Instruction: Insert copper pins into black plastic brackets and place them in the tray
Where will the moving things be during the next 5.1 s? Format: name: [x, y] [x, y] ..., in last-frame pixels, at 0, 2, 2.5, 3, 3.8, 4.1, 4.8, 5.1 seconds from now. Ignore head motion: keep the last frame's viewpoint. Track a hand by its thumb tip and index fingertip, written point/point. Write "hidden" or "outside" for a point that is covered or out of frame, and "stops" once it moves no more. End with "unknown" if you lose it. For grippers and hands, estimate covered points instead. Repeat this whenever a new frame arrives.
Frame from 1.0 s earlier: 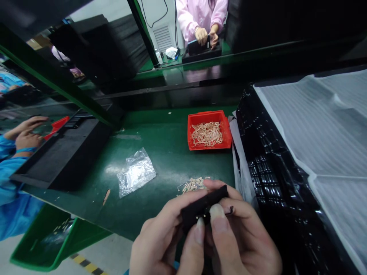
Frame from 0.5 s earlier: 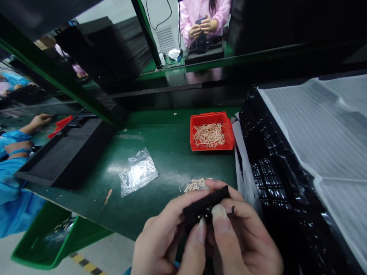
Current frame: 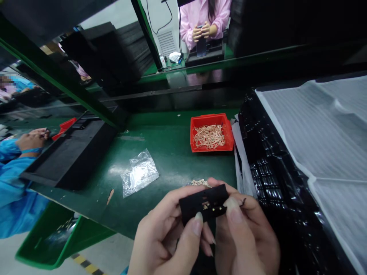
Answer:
black plastic bracket: [204, 204] [210, 215] [201, 215] [200, 212] [203, 212] [203, 212] [189, 227] [188, 230]
thin black strip with copper contacts: [225, 206] [227, 223] [216, 215] [213, 210] [213, 211] [212, 212] [200, 206] [202, 209]
left hand: [211, 211]/[207, 189] [196, 200]/[208, 200] [186, 201]/[204, 201] [187, 199]/[204, 197] [195, 200]/[209, 200] [194, 199]/[204, 198] [175, 205]/[189, 211] [174, 208]/[191, 206]
right hand: [228, 200]/[220, 207] [214, 217]/[216, 214] [212, 208]/[206, 213] [212, 207]/[206, 213] [216, 209]/[205, 213] [218, 210]/[205, 214] [219, 214]/[212, 224] [215, 215]/[206, 215]

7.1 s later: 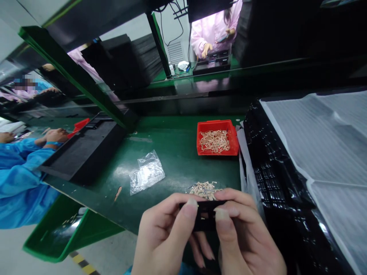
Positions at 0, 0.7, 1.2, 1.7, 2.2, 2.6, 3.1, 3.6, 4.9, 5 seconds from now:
black plastic bracket: [205, 215] [204, 204] [200, 201] [200, 203] [202, 202] [202, 204] [197, 212] [197, 220] [194, 217] [194, 217]
thin black strip with copper contacts: hidden [221, 224] [210, 212] [209, 210] [209, 210] [207, 208] [204, 201] [202, 210] [200, 207] [200, 207]
left hand: [198, 196]/[208, 208] [202, 207]/[209, 191] [197, 205]/[205, 191] [198, 209]/[213, 190] [201, 207]/[214, 191] [196, 200]/[211, 194] [189, 199]/[194, 203] [178, 205]/[201, 210] [186, 203]/[192, 204] [186, 203]/[193, 204]
right hand: [220, 207]/[216, 217] [228, 211]/[220, 221] [209, 209]/[214, 216] [211, 206]/[217, 213] [211, 205]/[216, 211] [210, 203]/[215, 214] [210, 208]/[231, 186] [209, 211]/[208, 220] [203, 209]/[200, 219] [204, 210]/[200, 221]

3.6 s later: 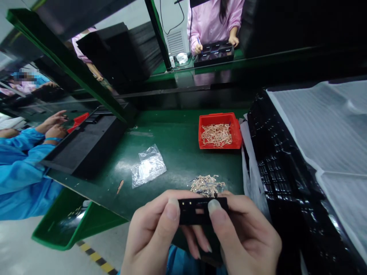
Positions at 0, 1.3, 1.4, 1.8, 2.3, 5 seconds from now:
black plastic bracket: [200, 211] [197, 208] [197, 208] [196, 210] [191, 220] [192, 245]
left hand: [180, 196]/[203, 201] [188, 195]/[194, 196] [188, 195]/[195, 196] [188, 194]/[198, 196] [181, 207]/[198, 205] unknown
right hand: [212, 202]/[210, 211] [206, 201]/[202, 210] [206, 202]/[202, 213] [208, 198]/[211, 189] [205, 207]/[203, 210] [219, 228]/[228, 220]

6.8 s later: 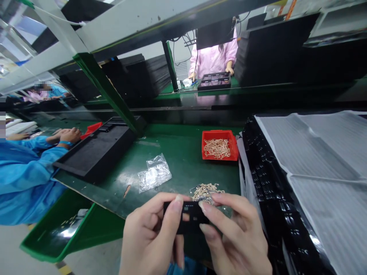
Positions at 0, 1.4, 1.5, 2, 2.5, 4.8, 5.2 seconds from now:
black plastic bracket: [189, 217] [209, 238] [211, 235] [227, 230] [218, 233] hidden hidden
left hand: [180, 197]/[187, 200] [212, 237]/[227, 234] [219, 245]/[239, 239] [215, 232]/[235, 237] [198, 239]/[219, 241] unknown
right hand: [214, 217]/[202, 211] [212, 232]/[219, 240] [229, 226]/[227, 240] [238, 224]/[233, 234] [234, 227]/[224, 238] [240, 203]/[238, 195] [296, 198]/[286, 175]

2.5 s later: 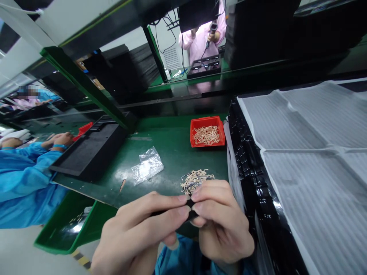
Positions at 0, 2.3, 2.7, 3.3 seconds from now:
right hand: [202, 203]/[191, 213] [213, 183]/[214, 176] [251, 170]/[246, 150] [329, 179]/[323, 149]

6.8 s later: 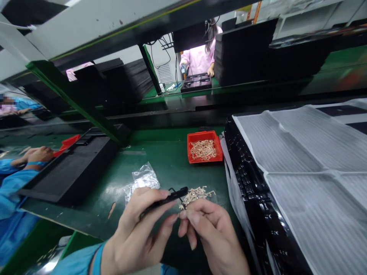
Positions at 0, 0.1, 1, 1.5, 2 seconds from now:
black plastic bracket: [166, 200] [169, 200] [142, 170] hidden hidden
thin black strip with copper contacts: [183, 204] [183, 206] [152, 190] [163, 215] [176, 206]
left hand: [163, 207]/[172, 202] [166, 209]/[177, 200] [138, 177]/[146, 185] unknown
right hand: [187, 210]/[179, 220] [185, 211]/[177, 222] [175, 214]/[167, 223] [171, 190]/[160, 199] [181, 196]/[177, 212]

